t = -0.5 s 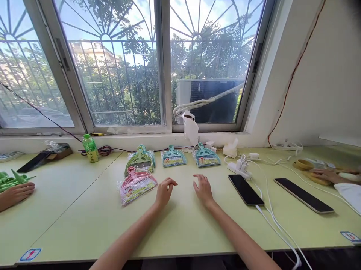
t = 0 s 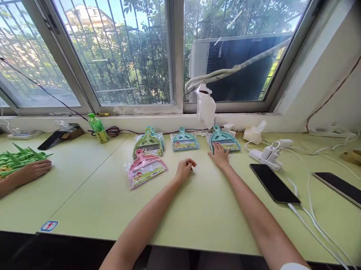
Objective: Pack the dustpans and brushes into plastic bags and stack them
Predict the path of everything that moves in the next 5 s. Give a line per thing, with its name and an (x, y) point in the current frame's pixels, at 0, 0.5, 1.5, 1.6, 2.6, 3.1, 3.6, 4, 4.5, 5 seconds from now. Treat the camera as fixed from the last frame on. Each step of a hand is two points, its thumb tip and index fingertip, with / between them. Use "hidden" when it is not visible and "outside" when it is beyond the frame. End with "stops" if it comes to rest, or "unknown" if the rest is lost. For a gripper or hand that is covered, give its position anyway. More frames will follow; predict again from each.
teal dustpan: (222, 140) (222, 146) (210, 167) (210, 165) (199, 147) (198, 148) (197, 149) (196, 150) (194, 151) (193, 157)
small teal brush with blue bristles: (222, 139) (222, 144) (211, 164) (210, 163) (198, 145) (197, 146) (196, 148) (195, 148) (193, 149) (191, 156)
colorful paper label card: (227, 146) (225, 152) (214, 177) (215, 177) (204, 157) (203, 157) (203, 157) (202, 157) (201, 158) (200, 160)
clear plastic bag: (222, 140) (222, 146) (209, 166) (209, 165) (199, 147) (198, 148) (197, 149) (196, 150) (192, 150) (180, 152)
right hand: (210, 151)/(212, 143) (214, 161)/(209, 158) (190, 175)/(186, 176) (191, 174)/(187, 176) (210, 154)/(211, 156) (207, 155)/(209, 154) (206, 156)/(208, 155) (206, 156)/(207, 155) (205, 157)/(206, 155) (204, 157)/(204, 154)

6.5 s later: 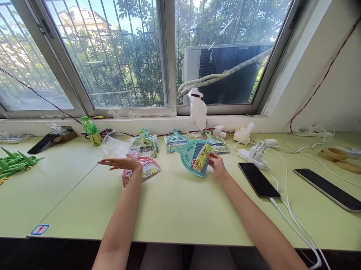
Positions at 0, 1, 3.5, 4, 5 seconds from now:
teal dustpan: (193, 156) (191, 155) (185, 170) (170, 169) (179, 180)
small teal brush with blue bristles: (192, 154) (190, 153) (218, 163) (211, 177) (207, 180)
colorful paper label card: (201, 157) (198, 159) (241, 166) stops
clear plastic bag: (116, 147) (122, 161) stops
left hand: (127, 155)/(102, 160) (182, 157)/(175, 150) (174, 159)/(176, 160) (167, 157)/(168, 160) (176, 161)/(170, 166)
right hand: (206, 155)/(208, 154) (203, 156)/(205, 155) (216, 148)/(212, 153) (206, 160)/(210, 165) (199, 170)/(203, 168)

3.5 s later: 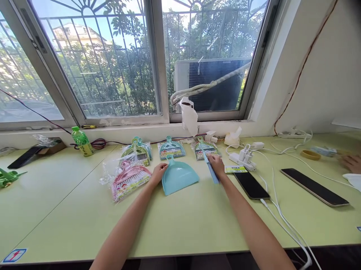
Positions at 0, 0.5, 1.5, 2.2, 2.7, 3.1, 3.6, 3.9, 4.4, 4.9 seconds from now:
teal dustpan: (178, 177) (163, 176) (172, 188) (175, 186) (181, 182) (193, 183) (191, 186) (191, 183) (192, 182) (194, 177)
small teal brush with blue bristles: (210, 168) (204, 183) (201, 186) (203, 177) (194, 180) (189, 185) (189, 187) (189, 185) (191, 185) (191, 178)
left hand: (167, 166)/(169, 167) (160, 165)/(161, 167) (169, 168)/(163, 173) (167, 169)/(163, 173) (170, 168)/(168, 175) (175, 172)/(177, 172) (173, 172)/(178, 171) (174, 173)/(180, 170) (176, 173)/(180, 174) (187, 171)/(188, 168)
right hand: (207, 153)/(204, 159) (199, 166)/(203, 170) (192, 176)/(196, 173) (200, 167)/(203, 168) (192, 167)/(195, 168) (187, 174)/(188, 175) (183, 177)/(185, 177) (183, 175)/(185, 174) (184, 176)/(185, 174) (188, 167)/(190, 167)

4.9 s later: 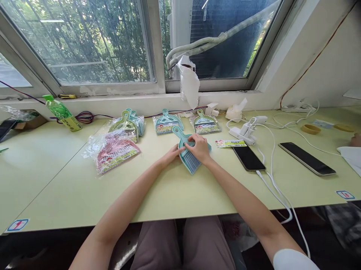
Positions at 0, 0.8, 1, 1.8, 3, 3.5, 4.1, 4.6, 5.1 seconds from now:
teal dustpan: (192, 151) (173, 138) (173, 138) (177, 139) (176, 136) (175, 135) (181, 133) (179, 136) (174, 139)
small teal brush with blue bristles: (190, 152) (173, 136) (173, 136) (176, 137) (175, 134) (173, 134) (180, 132) (179, 134) (173, 137)
colorful paper label card: (231, 143) (206, 142) (202, 141) (182, 137) (183, 144) (181, 141) (189, 137) (187, 139) (181, 142)
clear plastic bag: (100, 146) (100, 146) (100, 146) (100, 146) (100, 146) (100, 146) (100, 146) (138, 125) (127, 132)
left hand: (185, 146)/(186, 143) (172, 141)/(169, 137) (171, 141)/(169, 137) (176, 145)/(173, 139) (177, 149)/(169, 133) (174, 147)/(169, 134) (134, 136)/(124, 127) (144, 140)/(153, 137) (142, 139)/(143, 132)

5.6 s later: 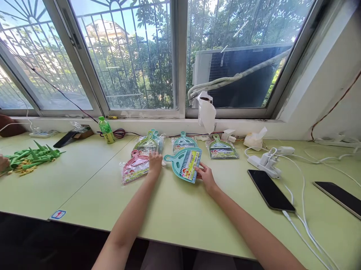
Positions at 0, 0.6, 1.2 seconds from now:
teal dustpan: (185, 164) (191, 160) (203, 156)
small teal brush with blue bristles: (183, 162) (190, 159) (201, 155)
colorful paper label card: (191, 166) (197, 163) (209, 159)
clear plastic bag: (153, 150) (160, 147) (167, 150)
right hand: (194, 166)/(195, 163) (198, 165)/(198, 161) (209, 161)/(210, 158)

